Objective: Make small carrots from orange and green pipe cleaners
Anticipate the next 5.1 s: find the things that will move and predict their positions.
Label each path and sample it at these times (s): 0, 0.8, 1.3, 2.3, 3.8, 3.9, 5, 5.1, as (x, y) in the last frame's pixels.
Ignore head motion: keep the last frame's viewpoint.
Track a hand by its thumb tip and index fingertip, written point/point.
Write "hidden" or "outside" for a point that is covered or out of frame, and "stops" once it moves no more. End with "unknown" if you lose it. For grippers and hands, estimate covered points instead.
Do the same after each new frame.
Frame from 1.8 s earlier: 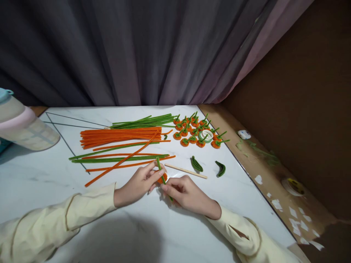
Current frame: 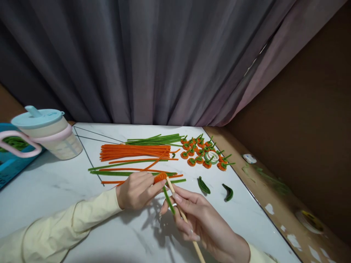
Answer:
orange pipe cleaner carrot with green stem: (161, 180) (163, 182) (164, 184) (167, 186) (165, 176) (165, 176) (168, 173) (168, 172)
thin wooden stick: (186, 221) (191, 224) (196, 226) (193, 235) (187, 190) (187, 191) (192, 188) (192, 188)
left hand: (159, 189)/(168, 186) (162, 192)/(170, 185) (163, 195)/(171, 189) (167, 195)/(173, 193) (172, 167)/(165, 181) (170, 168)/(167, 179) (168, 171)/(175, 176) (169, 171)/(175, 177)
right hand: (173, 194)/(163, 199) (176, 202)/(166, 192) (178, 203)/(168, 191) (173, 204)/(159, 192) (181, 188)/(161, 175) (181, 189)/(160, 179) (181, 181)/(174, 190) (179, 180)/(175, 191)

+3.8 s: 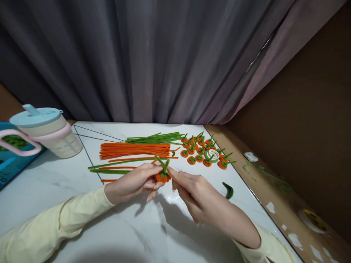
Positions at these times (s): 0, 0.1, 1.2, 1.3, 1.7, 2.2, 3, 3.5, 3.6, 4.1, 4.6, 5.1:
orange pipe cleaner carrot with green stem: (163, 175) (163, 175) (166, 172) (166, 171) (167, 168) (165, 165) (161, 162) (165, 183) (165, 184) (166, 189) (169, 188) (170, 190)
thin wooden stick: (185, 189) (185, 190) (191, 187) (190, 187) (189, 184) (191, 184) (193, 185) (193, 191) (191, 193) (190, 192) (188, 191) (186, 189)
left hand: (170, 165)/(163, 180) (168, 166)/(165, 178) (166, 170)/(173, 175) (167, 170)/(174, 176) (167, 167)/(173, 160) (165, 166)/(170, 156) (162, 160)/(166, 161) (166, 177)/(169, 178) (168, 178)/(170, 181) (167, 183)/(171, 184) (169, 181)/(170, 180) (173, 184)/(171, 184)
right hand: (179, 187)/(159, 173) (179, 188)/(158, 177) (179, 180)/(172, 189) (178, 179)/(173, 190) (180, 178)/(173, 186) (182, 180)/(175, 190) (182, 178)/(175, 174) (184, 185)/(181, 182) (187, 185)/(179, 176) (183, 198)/(172, 189) (184, 198)/(176, 192) (186, 203)/(179, 198)

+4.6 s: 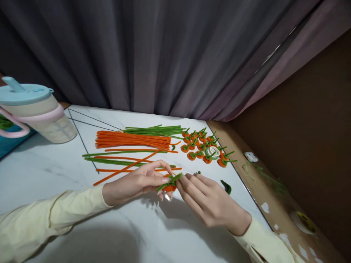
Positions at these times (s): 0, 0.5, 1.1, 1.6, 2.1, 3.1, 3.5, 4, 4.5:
orange pipe cleaner carrot with green stem: (170, 185) (172, 188) (172, 189) (172, 192) (173, 196) (172, 190) (173, 176) (172, 173) (171, 178)
left hand: (171, 178)/(172, 176) (176, 182)/(173, 182) (172, 187)/(173, 184) (175, 189)/(173, 187) (176, 189)/(173, 188) (170, 193)/(180, 193) (167, 176)/(165, 186) (166, 175)/(166, 178) (166, 182)/(169, 187)
right hand: (187, 197)/(177, 189) (189, 204)/(180, 196) (197, 187)/(186, 193) (191, 193)/(180, 198) (199, 199)/(187, 211) (188, 194)/(186, 199) (188, 186)/(180, 194) (183, 183)/(174, 187) (184, 189)/(180, 191)

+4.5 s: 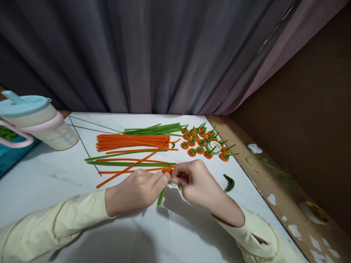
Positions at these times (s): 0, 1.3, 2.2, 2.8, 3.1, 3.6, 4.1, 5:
orange pipe cleaner carrot with green stem: (167, 175) (167, 170) (167, 181) (168, 184) (169, 185) (166, 176) (161, 168) (159, 163)
thin wooden stick: (191, 183) (191, 183) (191, 183) (191, 183) (191, 183) (191, 183) (195, 178) (189, 191)
left hand: (162, 179)/(166, 184) (168, 162)/(174, 161) (168, 178)/(170, 177) (170, 180)/(168, 179) (170, 182)/(166, 182) (167, 173)/(165, 171) (158, 174)/(164, 166) (155, 171)/(160, 165)
right hand: (182, 185)/(177, 187) (174, 171)/(177, 178) (177, 186)/(176, 196) (177, 185)/(176, 196) (179, 182)/(175, 190) (182, 178)/(184, 176) (192, 175)/(186, 177) (165, 169)/(160, 180)

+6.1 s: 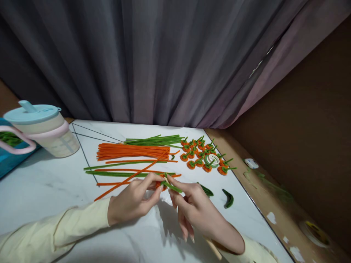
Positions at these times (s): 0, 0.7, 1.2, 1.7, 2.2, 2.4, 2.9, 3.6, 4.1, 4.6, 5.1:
orange pipe cleaner carrot with green stem: (163, 183) (163, 189) (165, 189) (165, 188) (164, 183) (164, 185) (168, 194) (171, 204) (173, 207) (174, 204) (174, 207)
thin wooden stick: (192, 218) (194, 216) (192, 209) (192, 204) (196, 190) (194, 194) hidden hidden hidden hidden hidden
left hand: (160, 188)/(167, 183) (163, 190)/(166, 186) (168, 187)/(165, 180) (169, 184)/(163, 184) (167, 179)/(162, 179) (168, 179)/(162, 179) (171, 191)/(169, 189) (175, 199)/(172, 197) (176, 196)/(176, 195) (176, 196)/(176, 195) (178, 201)/(175, 198)
right hand: (169, 195)/(160, 182) (171, 194)/(159, 184) (177, 197)/(177, 211) (183, 204)/(165, 191) (187, 187)/(175, 172) (188, 192)/(180, 191) (186, 200)/(179, 190) (179, 200)/(175, 200) (185, 201)/(177, 204) (183, 195)/(178, 196) (180, 198)/(178, 203)

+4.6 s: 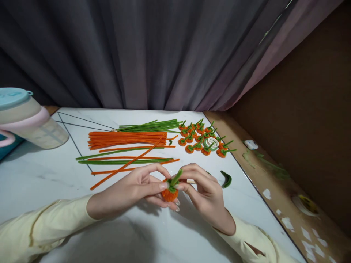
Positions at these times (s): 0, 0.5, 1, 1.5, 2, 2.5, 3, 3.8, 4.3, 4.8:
orange pipe cleaner carrot with green stem: (170, 191) (170, 194) (167, 183) (169, 184) (168, 180) (168, 181) (168, 181) (168, 184) (170, 179) (173, 183)
left hand: (172, 183)/(173, 181) (174, 188)/(171, 184) (169, 182)/(169, 174) (172, 172)/(169, 177) (163, 175)/(165, 181) (162, 177)/(167, 182) (169, 170)/(170, 173) (167, 176)/(166, 177) (171, 179)/(168, 177) (167, 184)/(172, 186)
right hand: (179, 181)/(173, 182) (176, 184)/(174, 189) (178, 178)/(176, 178) (178, 176)/(177, 185) (175, 179)/(174, 188) (180, 181)/(174, 191) (181, 182)/(173, 179) (185, 194)/(170, 184) (179, 177)/(178, 187) (185, 183)/(181, 192)

